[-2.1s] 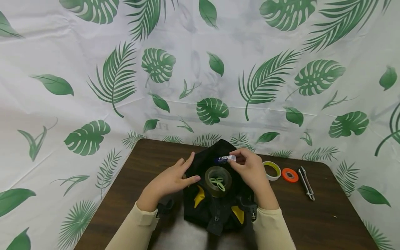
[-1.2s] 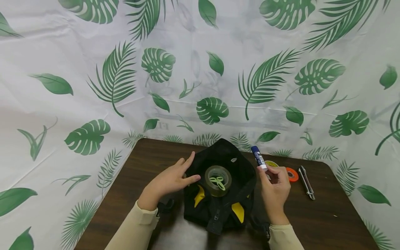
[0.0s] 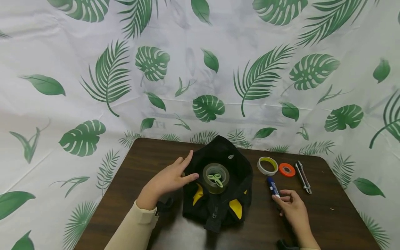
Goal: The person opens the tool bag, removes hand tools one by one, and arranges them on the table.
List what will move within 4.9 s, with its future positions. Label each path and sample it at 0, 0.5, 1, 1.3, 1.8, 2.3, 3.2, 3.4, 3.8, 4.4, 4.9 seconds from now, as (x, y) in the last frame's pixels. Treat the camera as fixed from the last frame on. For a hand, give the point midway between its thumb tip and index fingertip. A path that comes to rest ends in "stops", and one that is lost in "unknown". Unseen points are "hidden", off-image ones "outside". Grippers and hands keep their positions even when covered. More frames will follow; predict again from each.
right hand: (278, 193) (274, 192) (274, 192) (279, 190) (274, 183) (247, 179) (222, 176) (217, 179) (210, 184) (211, 177) (217, 184)

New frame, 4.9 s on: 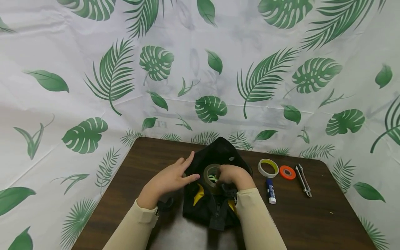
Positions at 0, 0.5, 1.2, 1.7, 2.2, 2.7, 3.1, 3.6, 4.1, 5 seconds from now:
light green scissors: (212, 179) (214, 177) (224, 167) (257, 176) (280, 184) (290, 193) (291, 198) (287, 199) stops
right hand: (218, 185) (221, 175) (235, 154) (264, 154) (288, 161) (291, 173) (290, 179) (287, 183) (284, 183) (305, 171)

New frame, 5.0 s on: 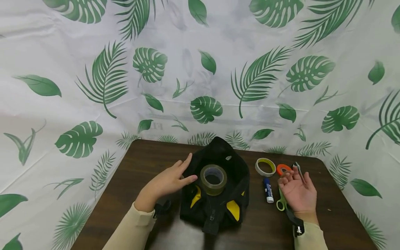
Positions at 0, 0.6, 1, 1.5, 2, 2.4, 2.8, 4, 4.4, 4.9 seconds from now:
wide roll of clear packing tape: (213, 178) (213, 178) (213, 178) (213, 178) (212, 178) (212, 178) (212, 178) (216, 168) (226, 165) (253, 169)
right hand: (302, 169) (275, 159) (225, 157) (206, 167) (208, 171) (209, 174) (210, 175) (218, 163) (231, 161) (258, 167)

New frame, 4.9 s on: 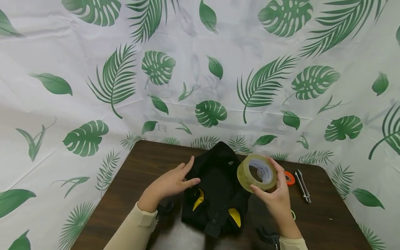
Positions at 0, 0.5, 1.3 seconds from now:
wide roll of clear packing tape: (257, 174) (297, 191) (325, 205)
right hand: (262, 172) (302, 189) (334, 204)

